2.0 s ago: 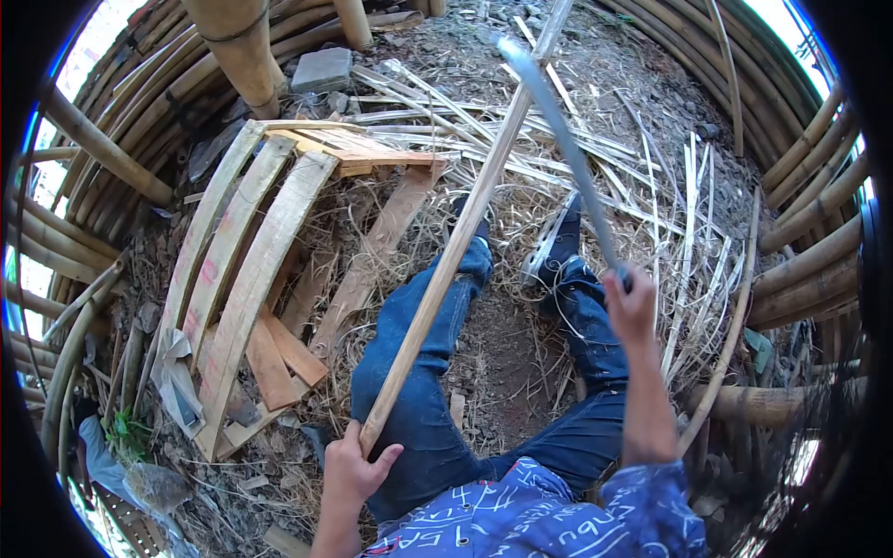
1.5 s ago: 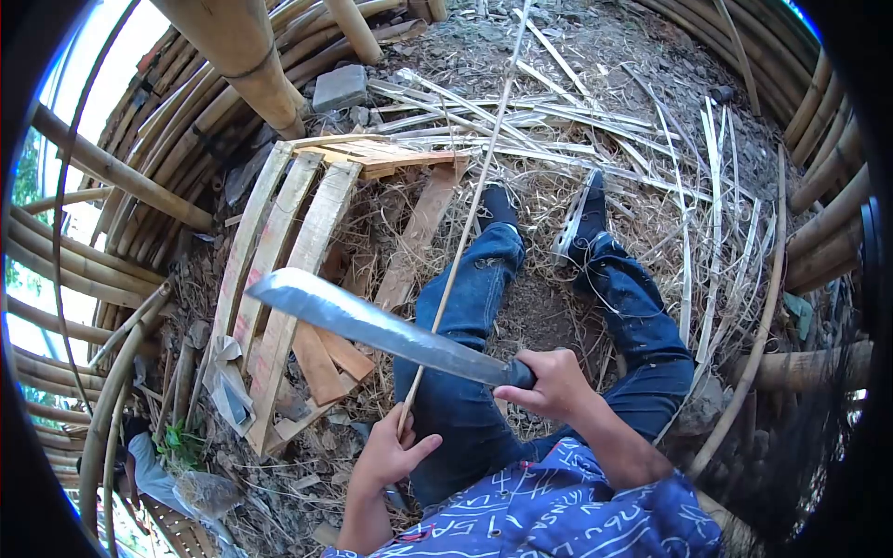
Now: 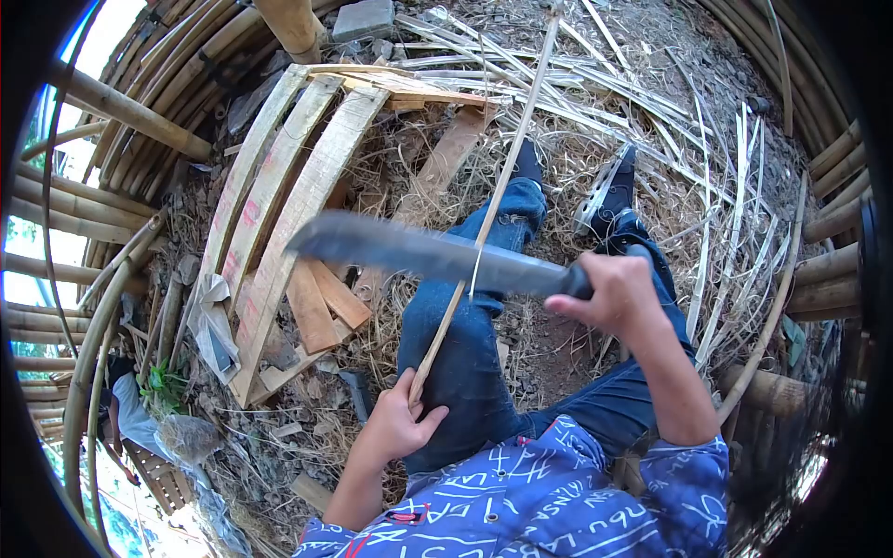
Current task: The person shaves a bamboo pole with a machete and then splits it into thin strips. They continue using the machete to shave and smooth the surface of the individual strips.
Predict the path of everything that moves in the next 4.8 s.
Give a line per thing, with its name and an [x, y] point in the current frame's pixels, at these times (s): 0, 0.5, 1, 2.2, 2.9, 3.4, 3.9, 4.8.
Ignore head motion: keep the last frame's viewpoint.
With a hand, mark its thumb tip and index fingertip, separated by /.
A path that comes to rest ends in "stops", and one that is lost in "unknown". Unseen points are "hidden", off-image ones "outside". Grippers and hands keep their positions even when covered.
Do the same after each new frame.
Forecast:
machete with dark handle: [458, 259] [504, 204] [480, 189] [608, 35] [648, 52] [608, 49] [610, 66] [612, 96]
long flat bamboo strip: [494, 206] [505, 183] [470, 175] [492, 163] [507, 157] [489, 166] [497, 173] [513, 189]
left hand: [442, 409]/[425, 383] [440, 410]/[420, 390] [430, 429]/[409, 422] [411, 443]/[407, 418] [398, 450]/[396, 432] [378, 425]/[377, 420] unknown
right hand: [545, 302]/[591, 280] [590, 244]/[632, 233] [557, 232]/[600, 217] [647, 86]/[673, 115] [675, 92]/[700, 125] [664, 105]/[686, 129] unknown

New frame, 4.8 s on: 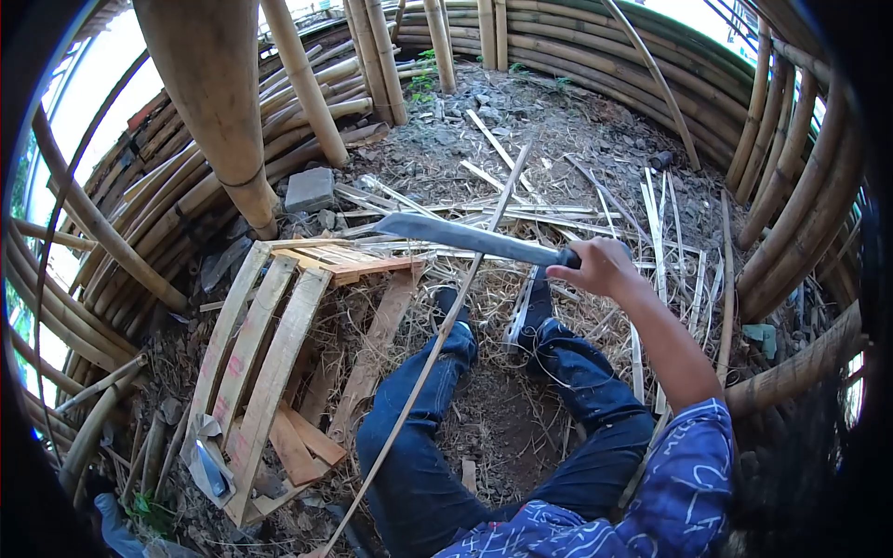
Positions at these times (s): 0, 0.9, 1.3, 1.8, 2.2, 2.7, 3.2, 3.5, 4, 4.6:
machete with dark handle: [488, 243] [589, 215] [568, 304] [403, 383] [390, 403] [397, 414] [389, 456] [368, 479] [388, 435] [402, 437]
long flat bamboo strip: [445, 331] [443, 338] [434, 326] [435, 322] [438, 324] [437, 338] [431, 347] [426, 350] [424, 360] [432, 356]
left hand: outside/[333, 553] [329, 554]/[328, 550] [371, 537]/[351, 543] [399, 504]/[384, 515] [401, 500]/[390, 509] [403, 500]/[392, 509] [403, 496]/[395, 502] [401, 495]/[397, 492] [404, 494]/[396, 505] [401, 497]/[388, 512]
right hand: [553, 259]/[580, 258] [607, 251]/[626, 278] [581, 342]/[571, 368] [473, 451]/[493, 434] [458, 436]/[487, 417] [458, 428]/[491, 405] [447, 467]/[482, 440] [424, 487]/[460, 456] [444, 446]/[484, 423] [458, 436]/[495, 407]

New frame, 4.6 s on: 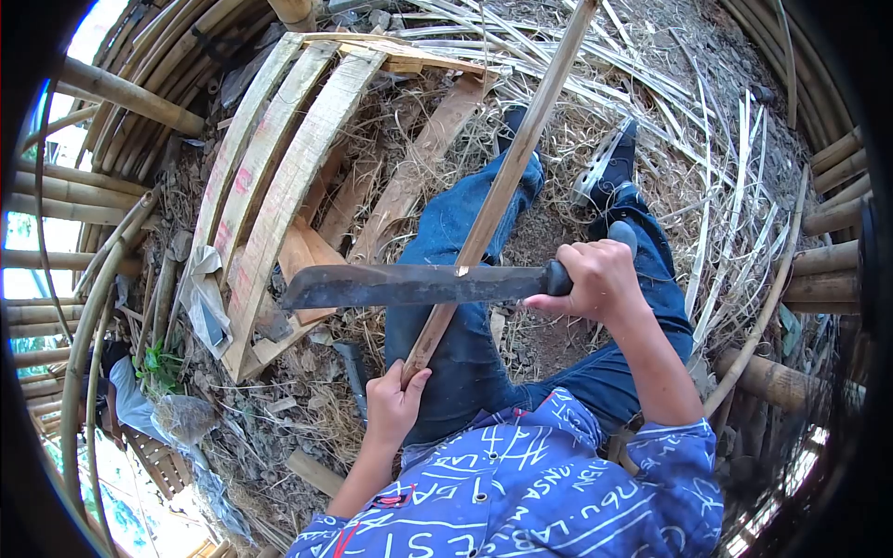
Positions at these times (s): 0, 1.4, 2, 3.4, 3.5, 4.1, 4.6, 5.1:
machete with dark handle: [449, 285] [429, 279] [465, 243] [526, 108] [552, 110] [534, 168] [465, 175] [502, 182]
long flat bamboo strip: [507, 181] [504, 170] [502, 172] [486, 153] [504, 153] [499, 122] [474, 126] [514, 136]
left hand: [429, 364]/[409, 380] [426, 361]/[416, 359] [419, 361]/[411, 363] [405, 361]/[402, 367] stops
right hand: [524, 299]/[577, 272] [498, 286]/[551, 248] [545, 260]/[595, 227] [604, 157]/[640, 145] [630, 152]/[661, 145] [621, 222]/[642, 204] [555, 201]/[595, 179] [587, 195]/[627, 171]

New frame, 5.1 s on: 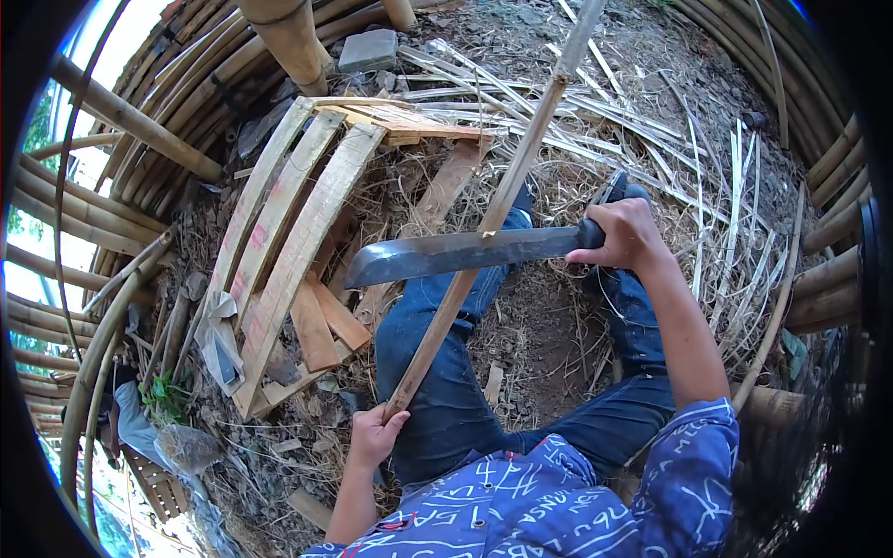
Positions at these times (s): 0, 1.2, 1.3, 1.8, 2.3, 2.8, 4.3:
machete with dark handle: [488, 248] [534, 235] [503, 265] [459, 213] [592, 183] [596, 184] [675, 83]
long flat bamboo strip: [502, 202] [510, 185] [534, 186] [526, 181] [549, 214] [529, 184] [494, 185]
right hand: [566, 257]/[605, 230] [608, 276]/[641, 259] [579, 282]/[617, 256] [537, 229]/[579, 202] [653, 212]/[681, 205] [649, 251]/[672, 251] [701, 152]/[716, 178]

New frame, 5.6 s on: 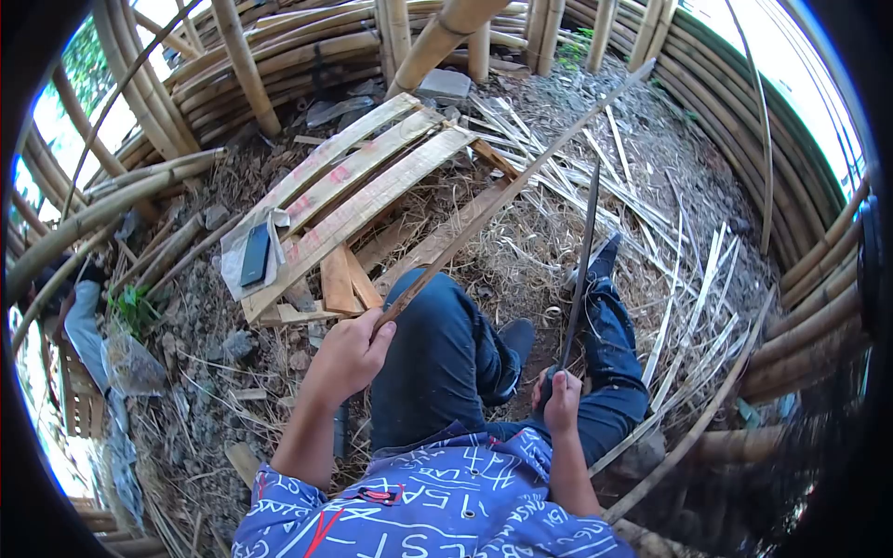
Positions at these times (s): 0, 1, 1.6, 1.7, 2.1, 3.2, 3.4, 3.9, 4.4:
machete with dark handle: [580, 279] [462, 228] [518, 211] [533, 202] [638, 206] [528, 206] [613, 179] [658, 182] [456, 256]
long flat bamboo strip: [513, 188] [576, 227] [568, 226] [569, 224] [561, 237] [554, 227] [566, 222] [577, 220] [564, 219]
left hand: [390, 319]/[382, 328] [477, 306]/[459, 312] [471, 308]/[453, 313] [468, 309]/[450, 313] [460, 306]/[443, 311] [472, 302]/[458, 313] [470, 301]/[455, 312] stops
right hand: [560, 367]/[541, 383] [512, 303]/[535, 316] [557, 275]/[580, 285] [571, 268]/[590, 282] [641, 252]/[646, 284] [574, 255]/[599, 268] [633, 225]/[649, 255] [662, 222]/[669, 255] [508, 294]/[542, 297]

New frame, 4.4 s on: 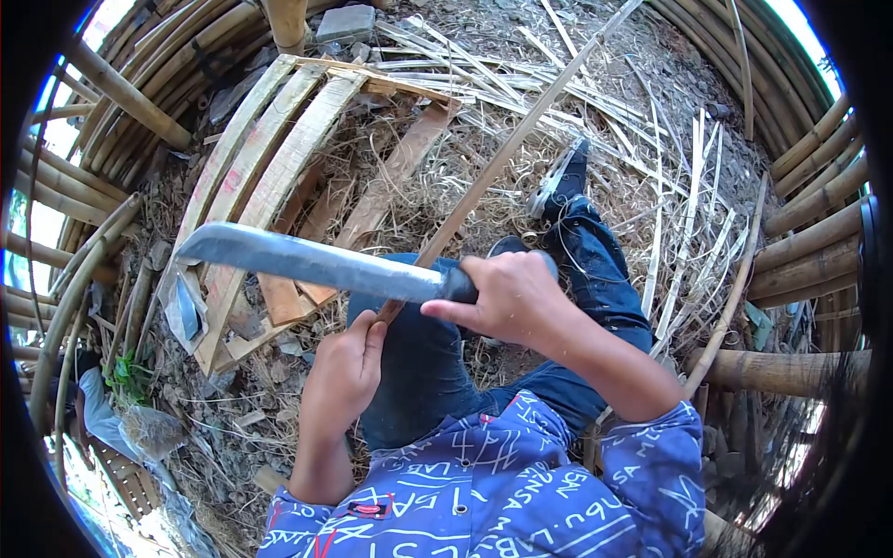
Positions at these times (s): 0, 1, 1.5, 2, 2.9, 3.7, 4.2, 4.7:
machete with dark handle: [352, 271] [600, 85] [400, 207] [372, 294] [556, 116] [452, 220] [367, 238] [345, 252]
long flat bamboo strip: [495, 166] [498, 156] [503, 148] [501, 148] [479, 119] [503, 156] [467, 156] [453, 171]
left hand: [380, 320]/[378, 325] [369, 318]/[367, 344] [382, 329]/[375, 344] [389, 345]/[374, 349] [364, 329]/[360, 344] [413, 344]/[374, 344] [393, 332]/[391, 338] [389, 321]/[384, 332]
right hand: [431, 307]/[486, 284] [630, 138]/[651, 169] [488, 268]/[525, 258] [446, 322]/[501, 298] [576, 209]/[570, 233] [496, 327]/[500, 338] [434, 286]/[473, 276] [416, 294]/[461, 282]

